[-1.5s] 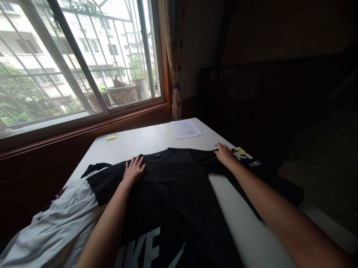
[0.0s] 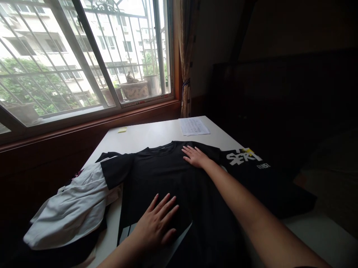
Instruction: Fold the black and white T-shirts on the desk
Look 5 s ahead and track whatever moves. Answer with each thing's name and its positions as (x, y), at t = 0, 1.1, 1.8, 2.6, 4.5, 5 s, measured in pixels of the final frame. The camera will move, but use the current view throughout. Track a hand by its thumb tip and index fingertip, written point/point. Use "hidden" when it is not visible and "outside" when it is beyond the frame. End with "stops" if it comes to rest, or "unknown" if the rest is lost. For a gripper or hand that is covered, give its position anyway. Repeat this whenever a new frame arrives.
black Nike T-shirt: (171, 203) (176, 215) (176, 219) (174, 227) (175, 218) (174, 212)
left hand: (173, 230)/(180, 207) (150, 228)/(155, 207) (149, 226)/(154, 204) (143, 222)/(150, 204) unknown
right hand: (184, 158)/(181, 150) (220, 216)/(214, 199) (251, 257)/(235, 231) outside/(241, 239) (199, 187)/(193, 177) (178, 164)/(179, 155)

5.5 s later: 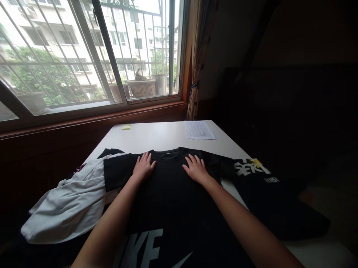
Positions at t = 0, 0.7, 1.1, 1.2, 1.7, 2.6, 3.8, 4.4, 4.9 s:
black Nike T-shirt: (175, 214) (171, 209) (171, 211) (171, 210) (172, 210) (174, 210) (174, 210) (177, 210) (181, 210)
right hand: (184, 165)/(186, 157) (177, 153)/(181, 147) (182, 153)/(184, 147) (184, 154)/(187, 147) (195, 154)/(196, 148) (218, 156)/(219, 148) (191, 162)/(192, 154) (194, 167)/(195, 158) (197, 167)/(199, 157)

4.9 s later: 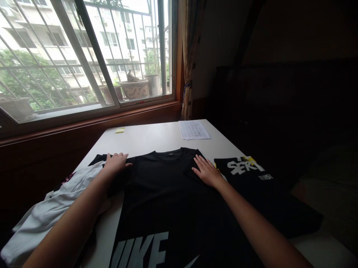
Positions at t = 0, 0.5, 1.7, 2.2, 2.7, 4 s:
black Nike T-shirt: (178, 214) (178, 214) (179, 214) (178, 215) (179, 214) (170, 215)
left hand: (131, 163)/(129, 155) (121, 167)/(117, 161) (160, 177)/(167, 160) (127, 197)/(132, 182) (129, 192)/(134, 182) (133, 195)/(137, 189)
right hand: (193, 168)/(194, 158) (193, 168)/(194, 159) (194, 168)/(194, 159) (194, 168)/(195, 159) (166, 163)/(163, 158) (142, 159)/(139, 153)

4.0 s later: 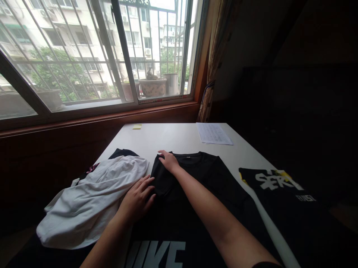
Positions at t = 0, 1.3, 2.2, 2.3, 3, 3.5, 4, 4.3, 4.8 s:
black Nike T-shirt: (190, 222) (189, 221) (190, 222) (190, 222) (192, 223) (194, 223) (192, 210) (192, 202) (191, 201)
left hand: (153, 195)/(157, 189) (162, 211)/(165, 189) (161, 210)/(164, 189) unknown
right hand: (161, 158)/(158, 152) (155, 158)/(153, 152) (155, 171)/(154, 160) (155, 170)/(154, 161) (206, 177)/(204, 166) (220, 188)/(218, 175) (215, 178)/(215, 166) (214, 172)/(214, 161) (213, 169)/(212, 159)

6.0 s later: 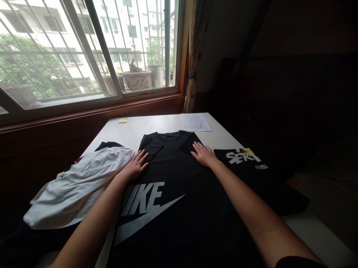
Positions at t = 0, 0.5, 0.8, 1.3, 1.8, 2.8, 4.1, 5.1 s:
left hand: (148, 164)/(148, 154) (147, 172)/(149, 161) (152, 205)/(156, 187) (150, 205)/(155, 188) (148, 203)/(153, 186) (145, 201)/(150, 185) (121, 184)/(126, 172) (123, 199)/(128, 187)
right hand: (192, 152)/(193, 144) (200, 184)/(198, 170) (206, 195)/(202, 179) (218, 223)/(211, 198) (236, 237)/(228, 207) outside/(242, 260) (222, 215)/(223, 222) (235, 242)/(226, 229)

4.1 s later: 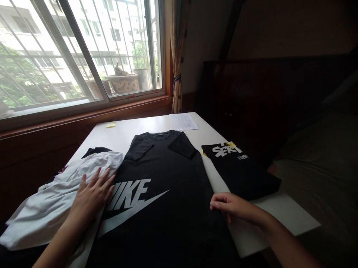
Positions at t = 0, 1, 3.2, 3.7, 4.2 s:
black Nike T-shirt: (161, 182) (163, 180) (182, 189) (192, 197) (191, 198)
left hand: (112, 188)/(117, 176) (115, 204)/(120, 191) (114, 179)/(109, 166) (115, 246)/(115, 219) (102, 236)/(106, 218)
right hand: (210, 204)/(213, 210) (222, 226)/(215, 215) (247, 159)/(250, 151) (226, 135)/(228, 130) (217, 140)/(213, 135)

